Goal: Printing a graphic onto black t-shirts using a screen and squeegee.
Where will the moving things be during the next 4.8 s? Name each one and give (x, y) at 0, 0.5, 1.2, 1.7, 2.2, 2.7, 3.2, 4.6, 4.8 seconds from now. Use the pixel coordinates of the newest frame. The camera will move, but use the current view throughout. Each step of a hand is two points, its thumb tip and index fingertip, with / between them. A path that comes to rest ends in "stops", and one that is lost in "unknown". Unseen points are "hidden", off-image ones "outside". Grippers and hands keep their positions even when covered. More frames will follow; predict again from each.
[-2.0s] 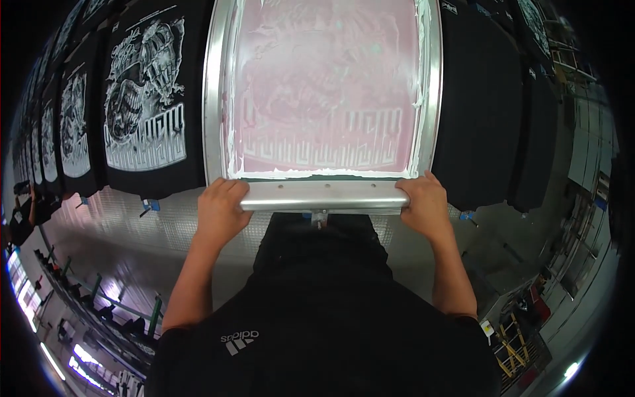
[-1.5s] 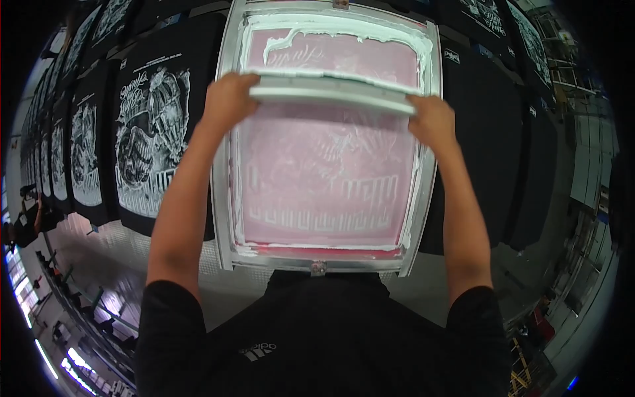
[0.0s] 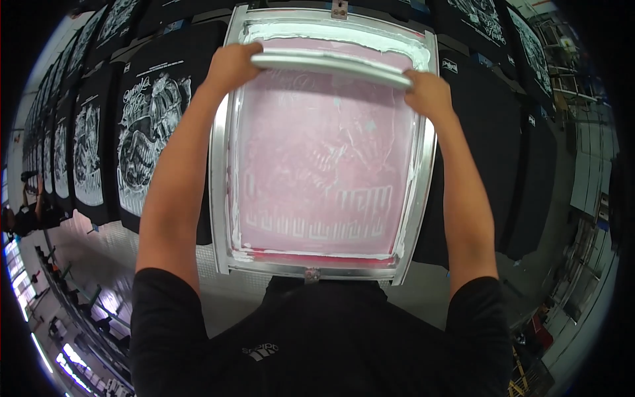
aluminum-handled squeegee: (332, 66) (331, 12) (317, 91) (312, 274) (332, 60) (332, 46) (314, 269) (317, 227) (316, 270)
left hand: (263, 67)/(258, 51) (276, 178)/(272, 173) (318, 286)/(307, 289) (315, 283)/(314, 275) (300, 283)/(291, 274) (254, 58)/(258, 40) (240, 270)/(242, 259) (232, 227)/(234, 211) (246, 273)/(247, 261)
right hand: (412, 92)/(407, 78) (421, 35)/(410, 21) (381, 107)/(364, 87) (351, 284)/(341, 274) (370, 72)/(359, 61) (410, 66)/(403, 56) (394, 278)/(389, 266) (411, 238)/(401, 222) (391, 278)/(383, 265)

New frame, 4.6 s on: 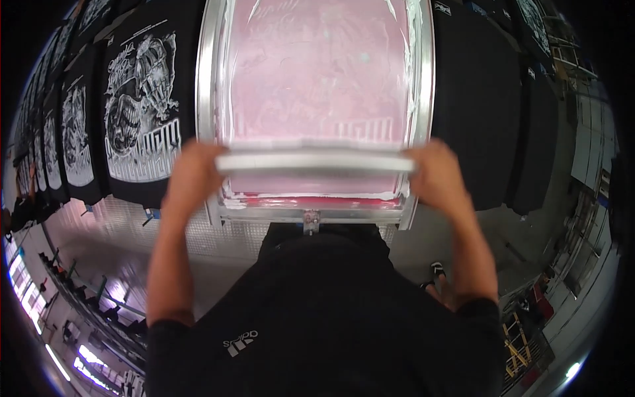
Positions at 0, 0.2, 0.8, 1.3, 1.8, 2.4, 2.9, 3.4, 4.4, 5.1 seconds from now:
aluminum-handled squeegee: (315, 160) (316, 212) (321, 59) outside outside (314, 165) (311, 208) (323, 174) (473, 175) (466, 186)
aluminum printing screen with pink mesh: (316, 79) (316, 79) (316, 79) (316, 79) (317, 84) (318, 82) (311, 86) (324, 84) (462, 116) (466, 119)
left hand: (223, 170)/(225, 151) (241, 222)/(241, 207) (236, 70)/(240, 51) outside (318, 238)/(318, 244) (321, 226)/(314, 236) (310, 235)/(295, 236) (197, 170)/(209, 169) (396, 172)/(381, 165) (421, 187)/(411, 170)
right hand: (418, 173)/(406, 155) (398, 220)/(389, 205) (412, 87)/(402, 66) outside outside (364, 177)/(349, 163) (378, 216)/(376, 198) (402, 183)/(404, 169) (517, 190)/(517, 179) (510, 202)/(511, 194)

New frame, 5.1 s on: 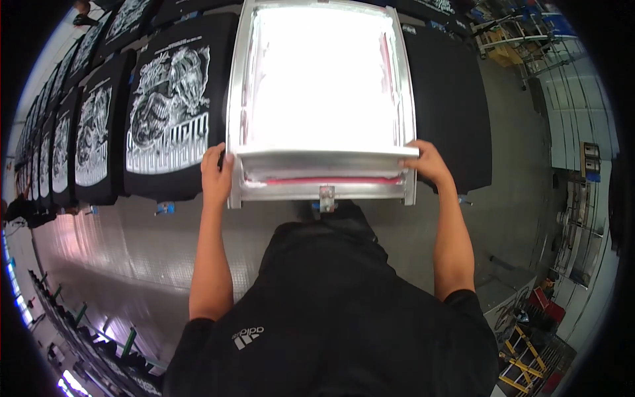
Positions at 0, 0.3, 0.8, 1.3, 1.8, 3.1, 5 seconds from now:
aluminum-handled squeegee: (325, 158) (328, 152) (314, 22) (330, 14) (339, 79) (317, 63) (323, 91)
left hand: (234, 158)/(225, 145) (258, 156)/(257, 143) (256, 32)/(258, 19) (270, 20)/(273, 10) (284, 40)/(298, 33) (253, 76)/(257, 61) (254, 93)/(250, 81)
right hand: (403, 164)/(403, 154) (406, 169)/(395, 157) (375, 34)/(370, 28) (391, 22)/(383, 15) (390, 142)/(392, 130) (381, 76)/(374, 68) (403, 93)/(391, 84)

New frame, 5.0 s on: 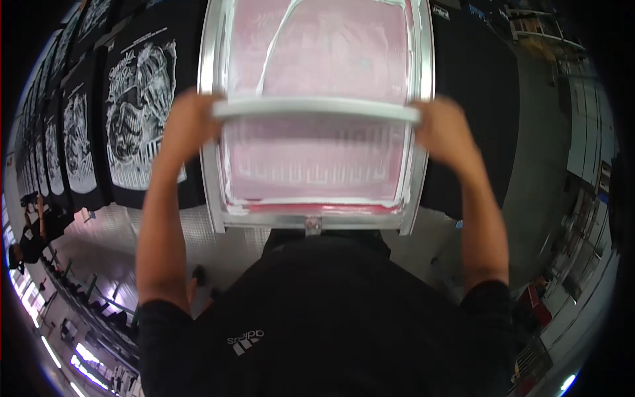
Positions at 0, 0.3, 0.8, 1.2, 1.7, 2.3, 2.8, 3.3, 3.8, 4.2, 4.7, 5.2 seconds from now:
aluminum-handled squeegee: (317, 107) (318, 210) (319, 74) outside (316, 219) (320, 41) outside outside (312, 120) (315, 213) (326, 4) (320, 26)
aluminum printing screen with pink mesh: (317, 93) (317, 93) (317, 93) (317, 93) (317, 93) (317, 93) (317, 93) (320, 89) (318, 89) (324, 78) (321, 89) (321, 89)
left hand: (229, 108)/(223, 92) (241, 221)/(241, 209) (234, 89)/(237, 71) outside (240, 228)/(240, 213) (236, 52)/(240, 35) outside (316, 246)/(317, 248) (317, 235)/(318, 241) (314, 235)/(313, 237) (307, 175)/(291, 173) (239, 40)/(246, 21)
right hand: (427, 116)/(414, 98) (404, 217)/(395, 202) (413, 99)/(403, 75) (417, 3)/outside (401, 225)/(391, 208) (409, 64)/(402, 48) outside outside (367, 124)/(347, 107) (361, 222)/(348, 209) (361, 14)/(351, 5) (400, 41)/(394, 31)

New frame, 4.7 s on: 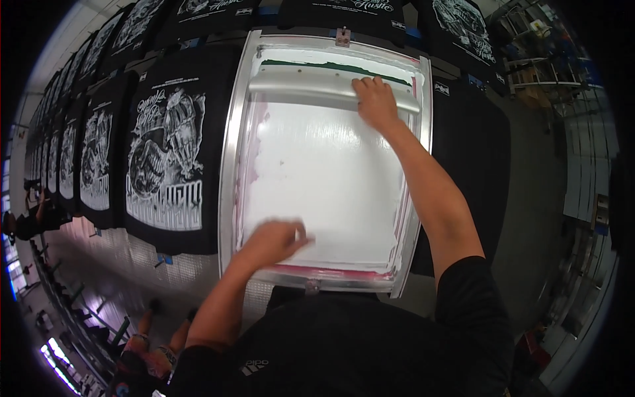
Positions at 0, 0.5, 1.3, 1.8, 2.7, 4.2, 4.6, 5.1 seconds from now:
aluminum-handled squeegee: (334, 84) (328, 105) (312, 286) (329, 107) (318, 278) (315, 285) (329, 123) (328, 34)
left hand: (310, 243)/(296, 240) (257, 111)/(264, 93) (246, 285)/(249, 276) (262, 109)/(260, 94) (249, 282)/(253, 272) (245, 289)/(251, 280) (256, 124)/(259, 110) (262, 42)/(246, 23)
right hand: (364, 95)/(356, 86) (396, 119)/(391, 110) (381, 296)/(377, 282) (404, 128)/(400, 117) (391, 288)/(385, 272) (385, 295)/(379, 280) (402, 146)/(396, 132) (413, 60)/(403, 47)

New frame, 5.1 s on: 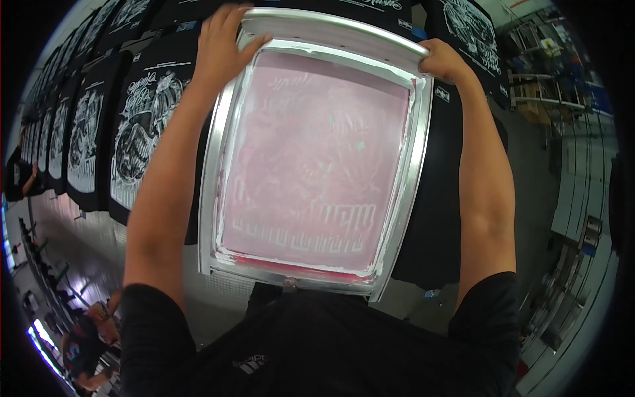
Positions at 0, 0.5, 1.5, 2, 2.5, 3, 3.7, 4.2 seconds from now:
aluminum-handled squeegee: (337, 29) (317, 34) (290, 272) (301, 229) (387, 232) (419, 223) (416, 221) (437, 232)
aluminum printing screen with pink mesh: (316, 151) (316, 153) (310, 152) (308, 157) (396, 171) (422, 176) (425, 180) (440, 191)
left hand: (266, 29)/(252, 8) (290, 297)/(287, 302) (291, 288)/(283, 289) (195, 214)/(197, 206) (310, 218)/(305, 206) (348, 219)/(336, 210) (348, 216)/(339, 208) (397, 227)/(398, 220)
right hand: (423, 67)/(414, 52) (375, 54)/(364, 38) (336, 287)/(340, 273) (375, 254)/(380, 241) (435, 249)/(438, 240) (461, 238)/(464, 228) (458, 236)/(459, 226) (467, 245)/(466, 236)

